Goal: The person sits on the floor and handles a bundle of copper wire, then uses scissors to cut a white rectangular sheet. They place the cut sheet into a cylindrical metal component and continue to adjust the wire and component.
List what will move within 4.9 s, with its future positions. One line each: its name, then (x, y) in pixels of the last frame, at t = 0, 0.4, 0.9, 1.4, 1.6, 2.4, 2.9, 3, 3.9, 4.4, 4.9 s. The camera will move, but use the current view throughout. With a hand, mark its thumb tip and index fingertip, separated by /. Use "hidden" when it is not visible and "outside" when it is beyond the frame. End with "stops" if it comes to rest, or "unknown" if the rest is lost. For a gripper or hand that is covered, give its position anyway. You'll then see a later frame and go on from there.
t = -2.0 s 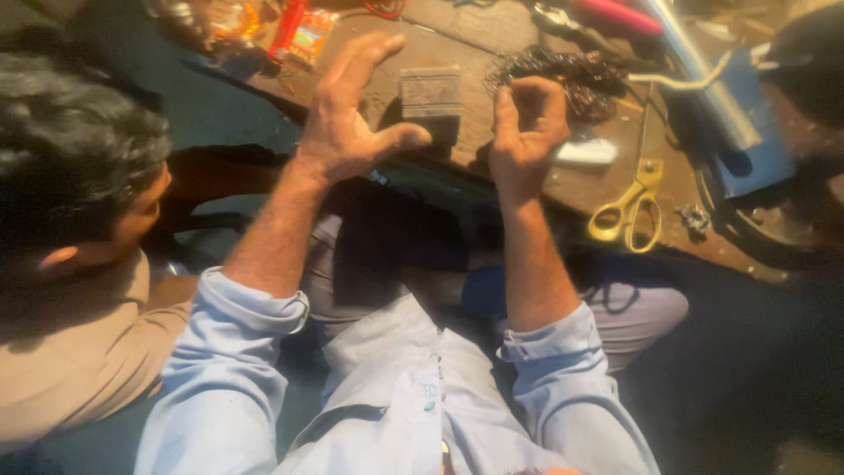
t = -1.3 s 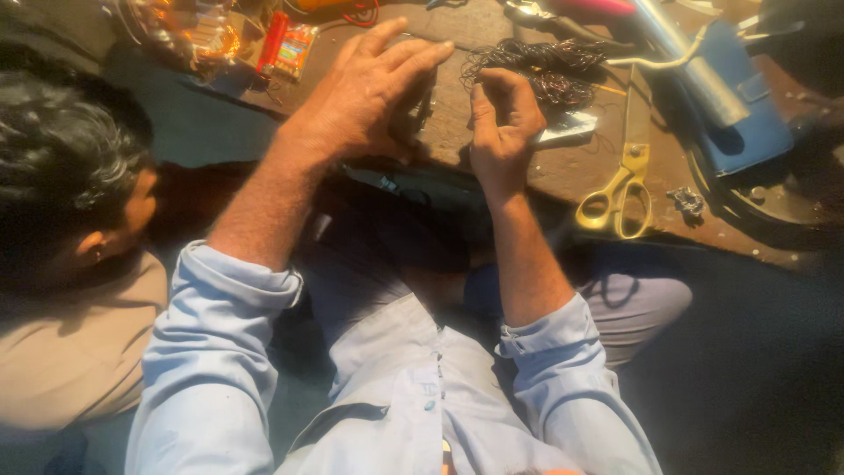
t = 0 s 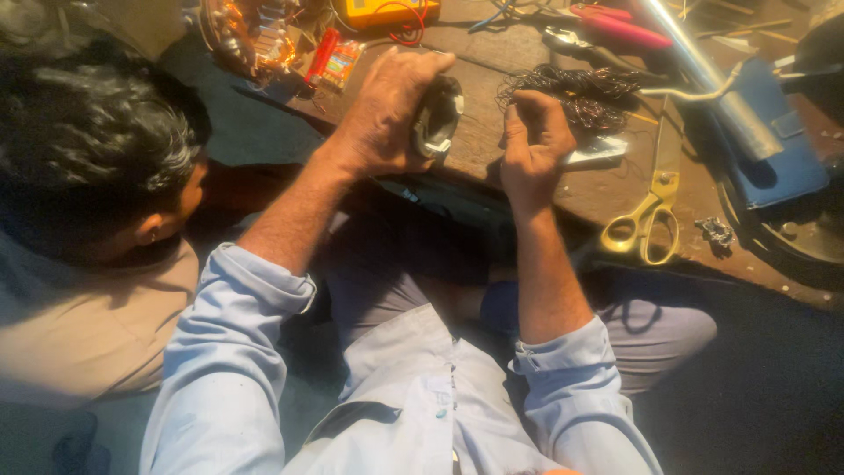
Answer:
cylindrical metal stator core: (435, 119) (427, 107) (444, 115) (438, 118) (438, 118) (438, 118) (438, 118) (438, 118) (438, 118) (438, 118) (453, 116)
white rectangular sheet: (596, 152) (596, 152) (596, 152) (596, 152) (578, 157) (517, 197) (499, 219) (488, 225) (460, 211) (544, 148) (541, 154)
left hand: (438, 137)/(449, 57) (437, 143)/(431, 28) (452, 135)/(491, 67) (459, 162)/(441, 87) (440, 156)/(411, 85) (494, 212)/(502, 205) (476, 207)/(484, 198) (465, 210)/(480, 199) (440, 199)/(437, 183) (425, 166)/(470, 62) (439, 151)/(471, 77)
right hand: (510, 108)/(514, 98) (512, 110)/(516, 100) (629, 161)/(642, 149) (538, 203)/(579, 165) (528, 206)/(560, 173) (516, 229)/(513, 222) (518, 232)/(556, 198) (498, 239)/(530, 192) (479, 216)/(473, 194) (564, 157)/(568, 144) (563, 169)/(566, 151)

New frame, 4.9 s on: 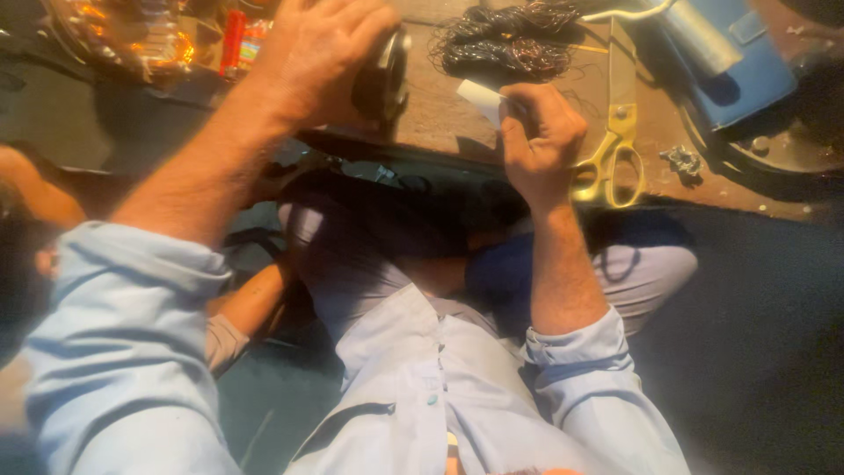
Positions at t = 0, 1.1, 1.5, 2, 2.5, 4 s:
cylindrical metal stator core: (382, 77) (384, 106) (376, 110) stops
white rectangular sheet: (485, 102) (477, 103) (462, 129) (441, 185) (409, 189) (434, 179)
left hand: (378, 119)/(390, 28) (385, 130)/(381, 90) (412, 189)/(372, 97) (445, 196)/(449, 182) (420, 195)/(427, 194) (423, 194)/(421, 182)
right hand: (510, 113)/(509, 93) (499, 105)/(503, 94) (484, 128)/(483, 114) (461, 197)/(468, 171) (432, 217)/(424, 175) (537, 173)/(546, 162)

